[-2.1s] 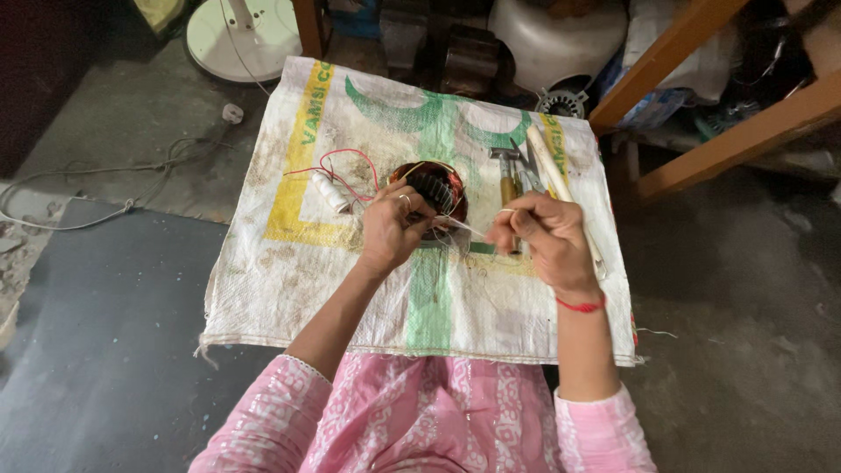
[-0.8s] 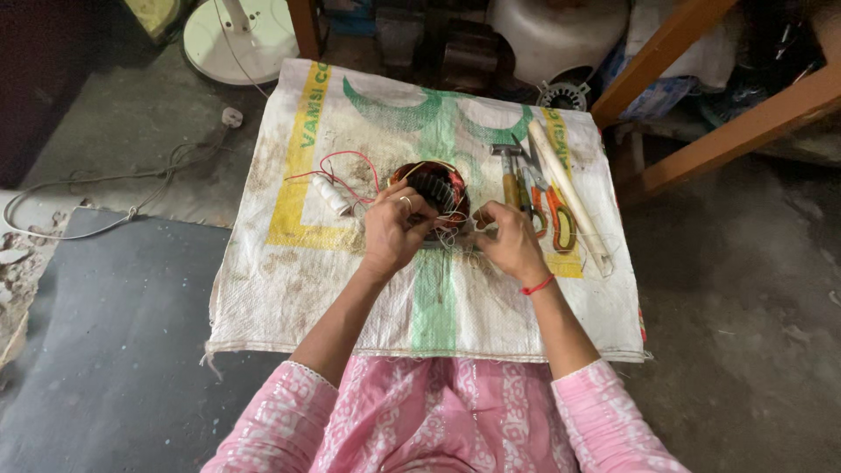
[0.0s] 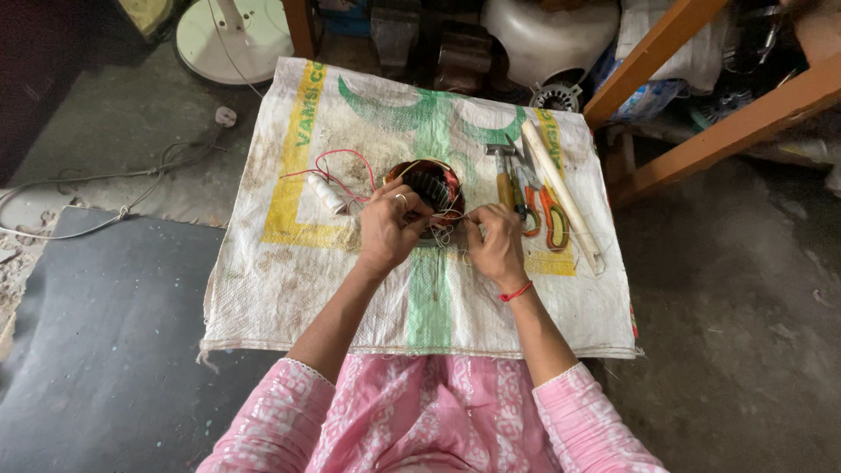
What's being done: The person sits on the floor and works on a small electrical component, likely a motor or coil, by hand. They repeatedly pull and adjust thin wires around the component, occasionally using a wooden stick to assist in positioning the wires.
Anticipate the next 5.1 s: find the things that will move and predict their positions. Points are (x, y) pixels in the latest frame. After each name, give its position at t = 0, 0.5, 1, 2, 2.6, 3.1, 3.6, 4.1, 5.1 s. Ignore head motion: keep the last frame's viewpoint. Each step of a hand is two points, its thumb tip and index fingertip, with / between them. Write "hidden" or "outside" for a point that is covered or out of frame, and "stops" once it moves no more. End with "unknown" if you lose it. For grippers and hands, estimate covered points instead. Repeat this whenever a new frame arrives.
white binding thread: (453, 222) (478, 222) (479, 223) (464, 224) (510, 224) (451, 233) (452, 225) (473, 215) (449, 225)
right hand: (469, 222)/(473, 225) (522, 237)/(518, 239) (524, 225)/(530, 222) (469, 226)/(476, 226) (589, 234)/(587, 231) (484, 241)/(492, 208) (466, 237)/(469, 243) (563, 213)/(540, 212) (452, 239)/(464, 225)

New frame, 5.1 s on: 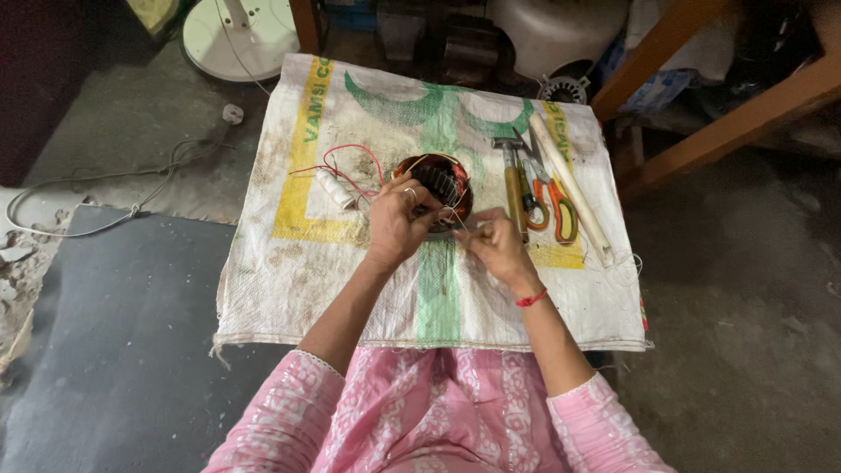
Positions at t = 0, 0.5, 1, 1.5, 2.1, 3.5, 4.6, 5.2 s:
white binding thread: (456, 219) (445, 213) (443, 214) (436, 206) (438, 225) (444, 215) (441, 240) (444, 221)
left hand: (448, 213)/(433, 207) (443, 222)/(434, 211) (439, 226)/(444, 209) (430, 223)/(436, 213) (436, 229)/(437, 221) (434, 227)/(440, 218) (436, 231)/(438, 224) (443, 229)/(438, 223)
right hand: (459, 233)/(471, 219) (474, 181)/(463, 199) (447, 166)/(443, 186) (442, 172)/(439, 194) (448, 215)/(439, 231) (451, 157)/(447, 180) (423, 265)/(425, 269) (465, 210)/(459, 224)

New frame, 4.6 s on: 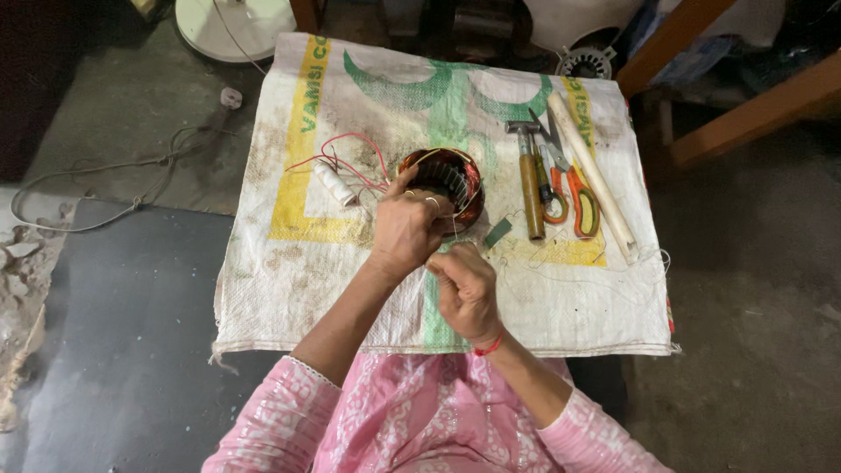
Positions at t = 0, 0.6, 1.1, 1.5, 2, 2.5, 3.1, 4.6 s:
white binding thread: (451, 234) (453, 213) (438, 199) (436, 213) (433, 228) (440, 215) (449, 222) (455, 236)
left hand: (445, 222)/(447, 214) (452, 219)/(447, 213) (451, 215)/(448, 210) (436, 190)/(429, 195) (453, 200)/(443, 200) (445, 200)/(443, 196) (450, 204)/(447, 201) (451, 210)/(446, 206)
right hand: (431, 261)/(433, 265) (476, 201)/(469, 215) (433, 138)/(434, 160) (392, 190)/(388, 191) (407, 298)/(404, 298) (237, 292)/(265, 240) (304, 307)/(311, 264) (478, 285)/(472, 278)

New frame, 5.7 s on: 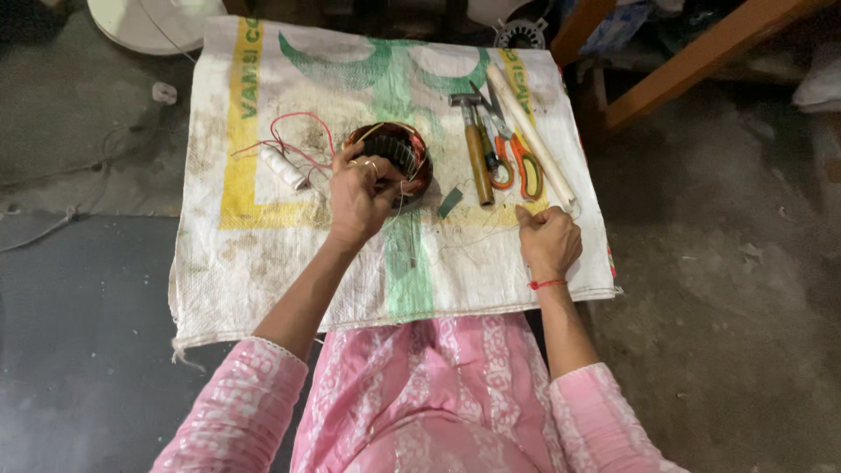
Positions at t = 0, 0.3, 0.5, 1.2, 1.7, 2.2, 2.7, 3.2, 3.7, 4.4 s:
white binding thread: (467, 239) (467, 240) (472, 239) (434, 216) (418, 218) (408, 199) (404, 193) (405, 197) (406, 195) (427, 206)
right hand: (519, 213)/(536, 227) (530, 224)/(538, 231) (537, 258)/(546, 260) (464, 209)/(462, 208) (441, 223)/(439, 220) (426, 193)/(429, 167) (417, 201)/(414, 170) (415, 195)/(417, 170) (417, 193)/(414, 172) (443, 210)/(445, 193)

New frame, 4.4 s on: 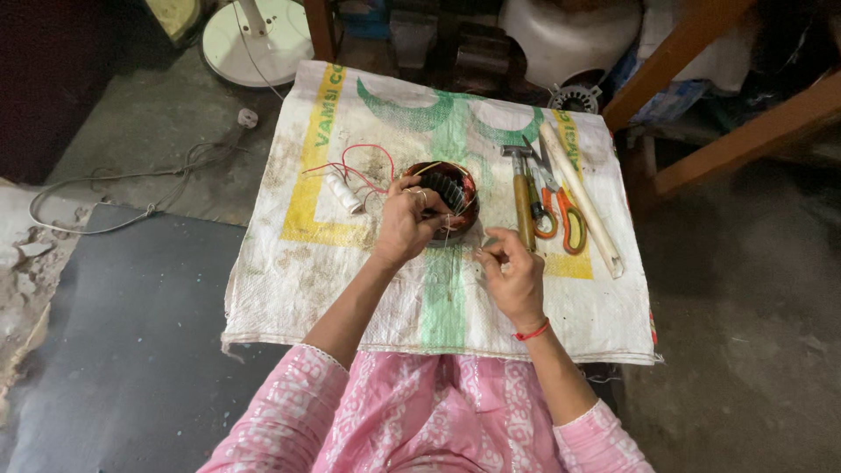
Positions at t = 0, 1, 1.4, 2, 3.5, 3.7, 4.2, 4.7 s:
white binding thread: (467, 246) (462, 245) (460, 245) (449, 246) (455, 242) (456, 240) (452, 234) (452, 234)
right hand: (481, 251)/(486, 236) (487, 248)/(490, 249) (482, 249)/(486, 251) (465, 250)/(466, 246) (475, 241)/(476, 239) (476, 238)/(480, 237) (462, 234)/(470, 230) (465, 229)/(456, 196)

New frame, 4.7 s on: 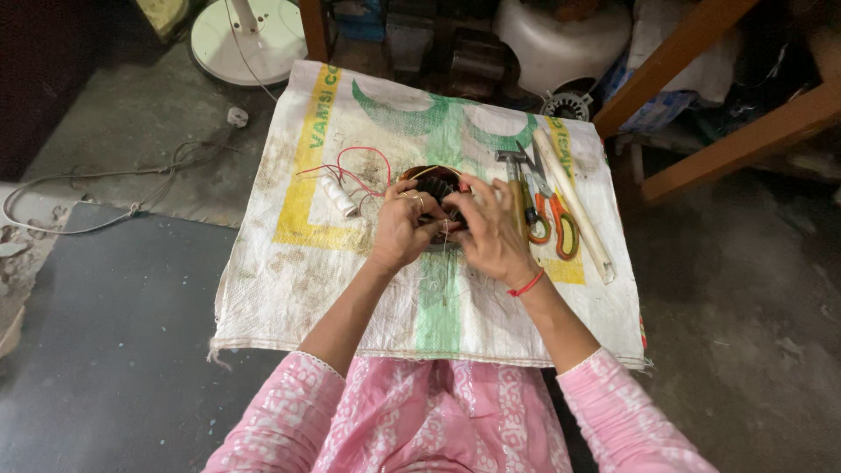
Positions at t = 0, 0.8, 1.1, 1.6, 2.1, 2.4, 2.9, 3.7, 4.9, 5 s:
white binding thread: (445, 238) (446, 236) (448, 236) (447, 236) (448, 235) (446, 237) (445, 237) (511, 194) (495, 260) (500, 265)
right hand: (458, 233)/(450, 200) (451, 230)/(443, 213) (451, 223)/(443, 220) (437, 217)/(432, 216) (433, 211)/(426, 205) (435, 205)/(425, 194) (451, 207)/(437, 201) (642, 169)/(641, 173) (562, 290)/(559, 298) (581, 293)/(580, 296)

